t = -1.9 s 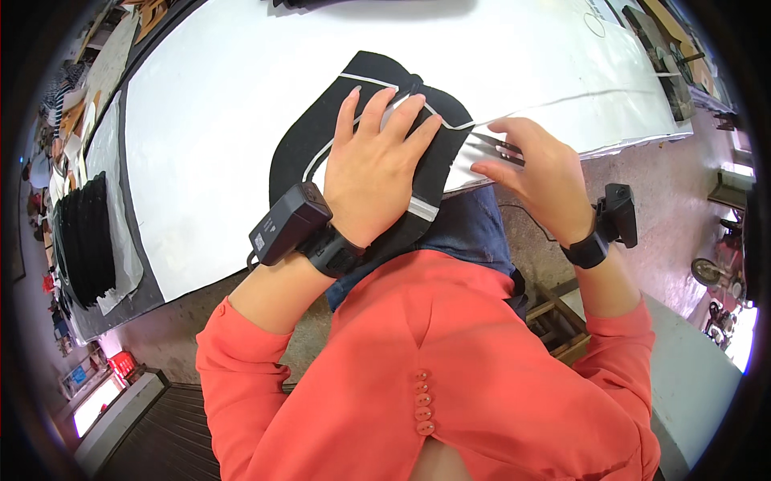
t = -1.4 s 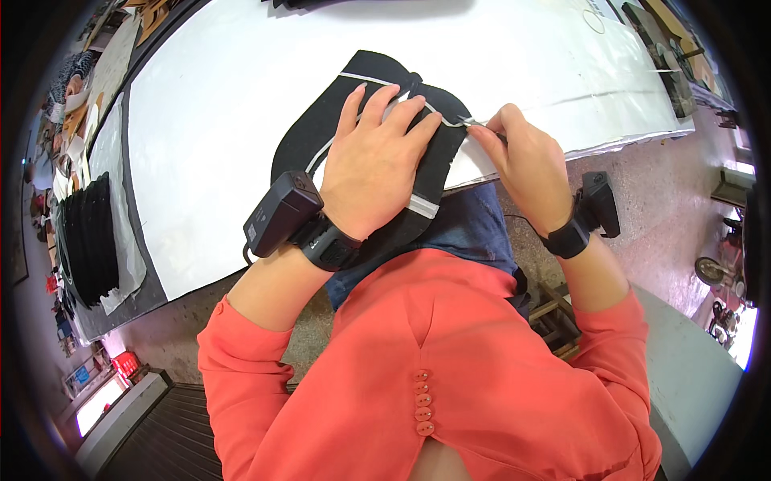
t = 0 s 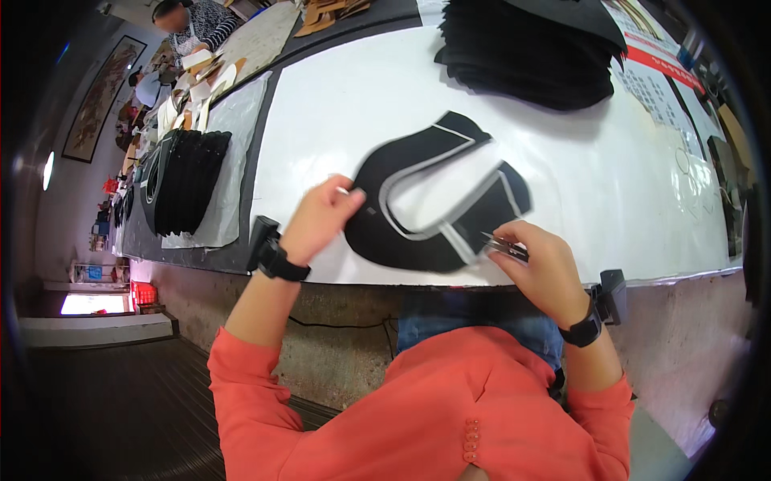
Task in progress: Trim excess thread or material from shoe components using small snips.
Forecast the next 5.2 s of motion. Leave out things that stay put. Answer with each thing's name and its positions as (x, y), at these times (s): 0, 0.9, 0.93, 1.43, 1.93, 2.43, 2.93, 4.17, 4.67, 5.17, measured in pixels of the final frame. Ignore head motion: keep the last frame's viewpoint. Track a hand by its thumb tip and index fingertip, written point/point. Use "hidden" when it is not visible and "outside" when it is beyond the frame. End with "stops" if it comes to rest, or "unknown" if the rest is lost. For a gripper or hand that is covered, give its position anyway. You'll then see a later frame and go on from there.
small metal thread snips: (507, 247) (548, 252) (546, 252) (532, 253) (528, 253) (620, 230) (694, 197) (578, 184) (487, 234) (534, 151)
black U-shaped shoe upper: (436, 247) (329, 166) stops
black U-shaped shoe upper: (548, 14) (548, 14) (548, 14) (550, 7) outside (517, 220) (514, 234) (526, 230) (526, 230) (473, 238)
thin white reinforcement tape: hidden hidden hidden (712, 193) (712, 193) (699, 189) (689, 186) (500, 228) (452, 239) (501, 168)
left hand: (360, 196)/(354, 197) (249, 151)/(242, 142) (251, 143)/(245, 134) (530, 23)/(513, 6) outside (445, 243)/(463, 226) (444, 287)/(462, 270) (458, 255)/(470, 258) (455, 248)/(458, 243) (446, 249)/(438, 215)
right hand: (496, 259)/(502, 241) (538, 252)/(541, 239) (535, 254)/(538, 240) (527, 258)/(527, 244) (523, 257)/(523, 244) (602, 215)/(604, 212) (685, 196)/(688, 201) (559, 199)/(555, 194) (480, 253)/(476, 235) (522, 159)/(532, 171)

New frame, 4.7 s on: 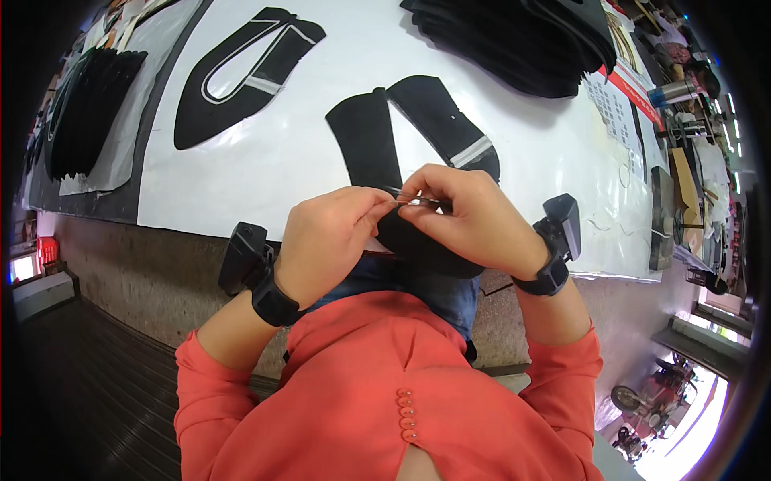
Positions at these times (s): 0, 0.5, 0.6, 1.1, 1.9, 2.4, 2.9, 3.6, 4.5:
small metal thread snips: (422, 200) (488, 122) (489, 118) (409, 147) (402, 171) (405, 136) (455, 165) (449, 240) (444, 237)
black U-shaped shoe upper: (455, 144) (401, 200) (409, 207) (427, 217) (429, 225) (429, 219) (436, 224) (422, 218) (416, 229)
thin white reinforcement tape: (400, 203) (457, 131) (460, 128) (382, 176) (387, 196) (392, 178) (422, 159) (441, 191) (439, 208)
left hand: (382, 210)/(386, 204) (366, 208)/(363, 169) (378, 235)/(381, 192) (374, 251)/(381, 210) (373, 250)/(387, 214) (377, 244)/(388, 212) (380, 207)/(394, 192) (377, 202)/(391, 188) (364, 226)/(376, 192)
right hand: (411, 219)/(408, 198) (473, 127)/(478, 141) (477, 129)/(488, 137) (408, 166)/(414, 163) (402, 190)/(409, 181) (407, 157)/(411, 152) (457, 172)/(453, 153) (460, 244)/(446, 214) (453, 242)/(437, 216)

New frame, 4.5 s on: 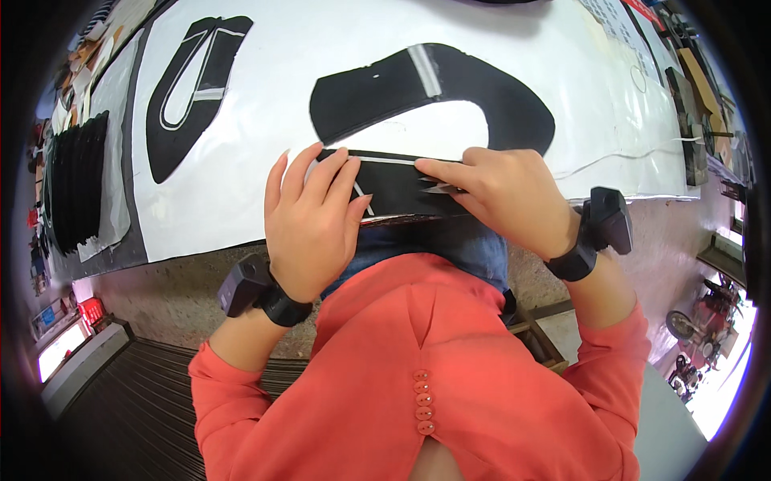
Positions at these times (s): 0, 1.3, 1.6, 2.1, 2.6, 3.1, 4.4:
small metal thread snips: (443, 188) (468, 153) (485, 153) (481, 148) (484, 133) (475, 139) (484, 141)
black U-shaped shoe upper: (407, 186) (454, 189) (461, 188) (473, 186) (487, 177) (482, 187) (392, 152)
thin white reinforcement tape: (404, 161) (444, 168) (456, 169) (463, 166) (471, 162) (463, 167) (464, 173)
left hand: (350, 198)/(352, 158) (416, 210)/(437, 191) (425, 208)/(443, 190) (438, 208)/(459, 192) (452, 199)/(472, 184) (442, 207)/(463, 191) (432, 211)/(444, 203)
right hand: (456, 190)/(428, 165) (460, 163)/(476, 164) (474, 169)/(488, 168) (481, 160)/(486, 159) (487, 149)/(492, 143) (477, 158)/(484, 152) (486, 161)/(491, 156)

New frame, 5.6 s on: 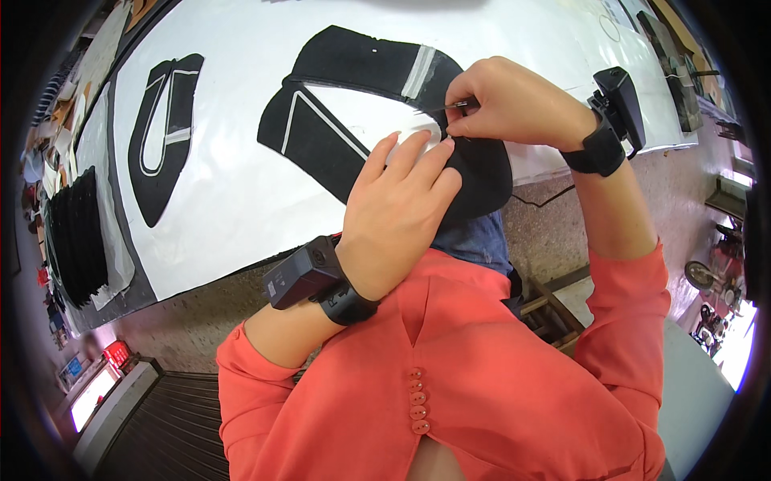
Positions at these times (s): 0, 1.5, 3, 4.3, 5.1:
small metal thread snips: (459, 106) (436, 134) (441, 112) (437, 112) (447, 122)
black U-shaped shoe upper: (352, 162) (342, 142) (334, 139) stops
thin white reinforcement tape: (449, 136) (430, 164) (431, 147) (429, 152) (429, 159)
left hand: (428, 190)/(444, 176) (404, 209)/(423, 193) (415, 204)/(422, 187) (417, 211)/(432, 187) (415, 213)/(421, 196)
right hand: (461, 124)/(464, 115) (447, 150)/(452, 141) (445, 133)/(455, 125) (440, 135)/(448, 129) (443, 146)/(455, 142)

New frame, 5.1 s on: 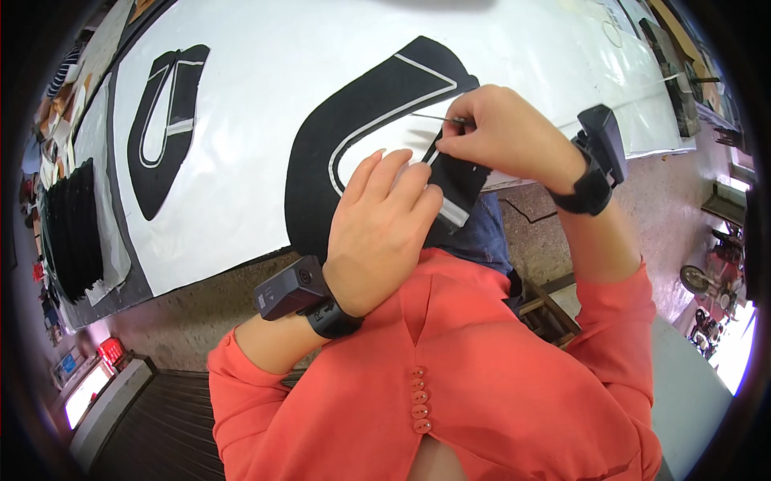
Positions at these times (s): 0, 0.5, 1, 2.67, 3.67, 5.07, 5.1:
small metal thread snips: (452, 120) (463, 97) (462, 101) (494, 178) (519, 150) (422, 155) (428, 153)
black U-shaped shoe upper: (337, 130) (338, 130) (339, 128) (463, 179) (468, 181) (170, 146) (151, 134)
thin white reinforcement tape: (434, 156) (438, 142) (450, 132) (479, 135) (500, 149) hidden hidden
left hand: (419, 210)/(425, 193) (420, 214)/(425, 197) (427, 192)/(443, 173) (436, 149)/(471, 129) (441, 154)/(484, 134) (165, 150)/(169, 129) (137, 140)/(143, 120)
right hand: (448, 144)/(459, 140) (459, 124)/(465, 123) (463, 124)/(469, 117) (512, 168)/(498, 148) (518, 154)/(538, 159) (415, 165)/(418, 153) (422, 159)/(424, 148)

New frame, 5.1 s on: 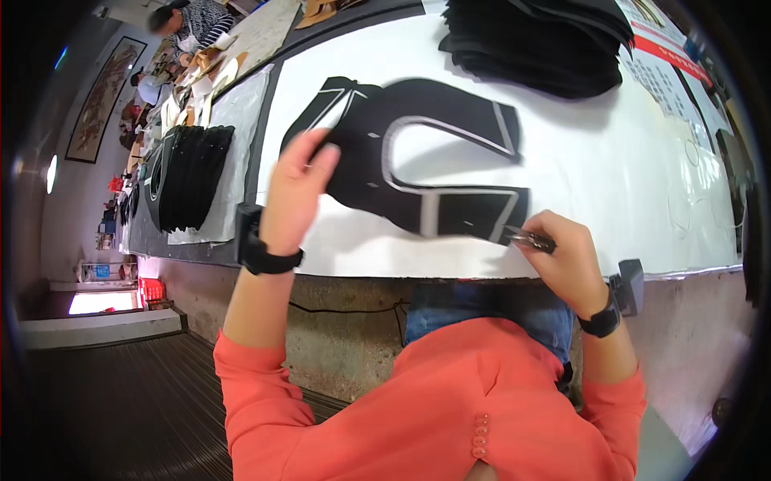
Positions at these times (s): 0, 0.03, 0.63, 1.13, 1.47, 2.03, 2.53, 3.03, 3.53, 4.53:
small metal thread snips: (531, 239) (536, 239) (570, 235) (582, 235) (571, 239) (569, 242) (564, 236) (598, 236) (698, 235) (658, 210)
black U-shaped shoe upper: (376, 162) (359, 145) (346, 83) stops
black U-shaped shoe upper: hidden hidden outside outside outside outside outside (535, 118) (501, 227) (517, 214)
left hand: (340, 159)/(344, 144) (318, 139)/(323, 125) (255, 168)/(243, 153) (366, 1)/outside outside (556, 9)/outside outside (480, 145)/(503, 138) (450, 270)/(477, 256) (482, 268)/(494, 249)
right hand: (524, 245)/(528, 237) (530, 242)/(534, 234) (561, 239)/(563, 231) (571, 241)/(577, 229) (563, 243)/(568, 230) (561, 248)/(567, 233) (558, 244)/(561, 229) (579, 222)/(579, 222) (691, 211)/(680, 235) (659, 217)/(660, 211)

